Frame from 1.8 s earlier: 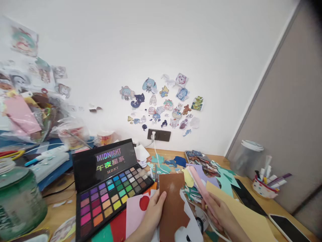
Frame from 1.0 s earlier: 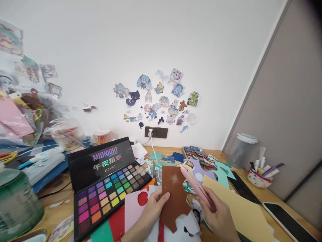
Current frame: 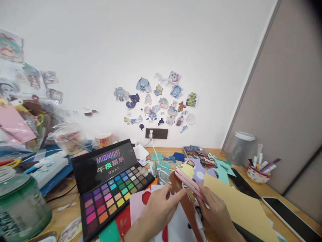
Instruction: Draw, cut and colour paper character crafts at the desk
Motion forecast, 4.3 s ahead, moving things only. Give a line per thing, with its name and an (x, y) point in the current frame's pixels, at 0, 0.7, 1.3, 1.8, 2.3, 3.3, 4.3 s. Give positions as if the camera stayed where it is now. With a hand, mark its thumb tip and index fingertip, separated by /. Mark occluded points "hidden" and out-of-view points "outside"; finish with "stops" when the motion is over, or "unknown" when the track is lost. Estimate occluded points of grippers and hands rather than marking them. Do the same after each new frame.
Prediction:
brown paper sheet: (185, 200) (178, 190) (175, 201) (176, 195) (176, 189) (169, 185) (176, 174)
pink hair straightener: (192, 186) (199, 208) (199, 214) (199, 208) (195, 196) (193, 202) (202, 182)
left hand: (173, 199)/(182, 191) (170, 186)/(166, 189) (162, 193)/(175, 189) (176, 193)/(180, 192) (177, 187)/(171, 199) (175, 186)/(173, 208) (169, 193)/(171, 189)
right hand: (199, 195)/(196, 185) (196, 209)/(191, 206) (198, 213)/(193, 211) (197, 212)/(193, 203) (196, 199)/(195, 193) (192, 203)/(191, 192) (202, 189)/(204, 180)

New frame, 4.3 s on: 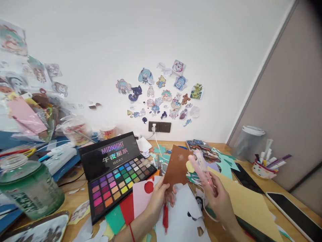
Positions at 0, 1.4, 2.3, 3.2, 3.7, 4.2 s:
brown paper sheet: (177, 167) (178, 175) (185, 174) (185, 174) (184, 174) (181, 175)
pink hair straightener: (204, 175) (204, 183) (204, 182) (216, 177) (209, 178) (221, 173)
left hand: (170, 184)/(172, 180) (172, 181)/(175, 186) (175, 183)/(177, 197) (175, 184)/(177, 199) (175, 184)/(177, 198) (173, 183)/(174, 197)
right hand: (203, 182)/(205, 173) (205, 180)/(196, 186) (205, 177)/(200, 194) (208, 175)/(203, 184) (211, 173)/(202, 183) (222, 176)/(224, 183)

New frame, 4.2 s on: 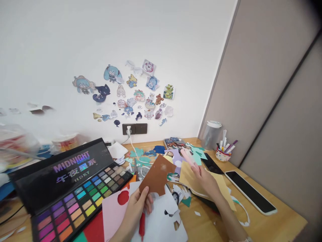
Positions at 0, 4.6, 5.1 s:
brown paper sheet: (157, 175) hidden (160, 182)
pink hair straightener: (192, 164) (185, 180) (185, 180)
right hand: (193, 167)/(195, 173) (226, 160)/(227, 157) (188, 173)/(190, 179)

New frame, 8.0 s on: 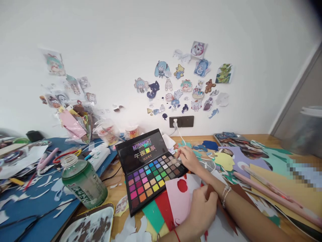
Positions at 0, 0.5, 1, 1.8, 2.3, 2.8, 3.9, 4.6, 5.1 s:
brown paper sheet: (236, 200) (237, 201) (229, 210) (260, 220) (279, 227) (240, 237) (227, 225) stops
grey-handled makeup brush: (188, 161) (188, 161) (188, 161) (188, 161) (188, 161) (188, 161) (187, 136) (175, 142) (175, 144)
left hand: (213, 194)/(216, 201) (213, 194)/(216, 202) (217, 194)/(221, 202) (226, 199)/(227, 205) (233, 221)/(241, 217) (203, 214)/(202, 201) (207, 199)/(201, 184) (206, 196)/(197, 184) (207, 195)/(196, 183)
right hand: (181, 153)/(178, 157) (179, 154)/(175, 157) (188, 151)/(185, 148) outside outside (257, 237)/(235, 212) (179, 142)/(180, 149) (176, 155)/(176, 155) (177, 155)/(178, 156)

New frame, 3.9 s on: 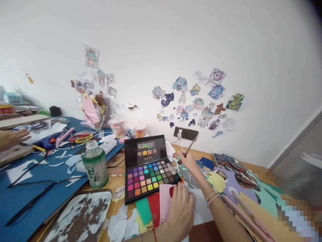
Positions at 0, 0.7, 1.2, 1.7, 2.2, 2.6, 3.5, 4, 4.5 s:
grey-handled makeup brush: (188, 149) (175, 152) (175, 153) (179, 154) (180, 156) (178, 157) (180, 148) (169, 153) (168, 155)
right hand: (179, 153)/(179, 159) (174, 163)/(173, 163) (175, 164)/(175, 165) (177, 166)/(179, 167) (177, 168)/(179, 169) (177, 168)/(178, 170) (171, 156)/(172, 161) (166, 161)/(168, 165) (165, 162)/(168, 167)

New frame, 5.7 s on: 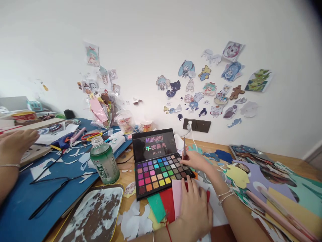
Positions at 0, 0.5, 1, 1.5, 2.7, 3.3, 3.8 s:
right hand: (181, 162)/(183, 162) (178, 163)/(179, 164) (176, 158)/(178, 162) (176, 159)/(178, 162) (182, 160)/(184, 165) stops

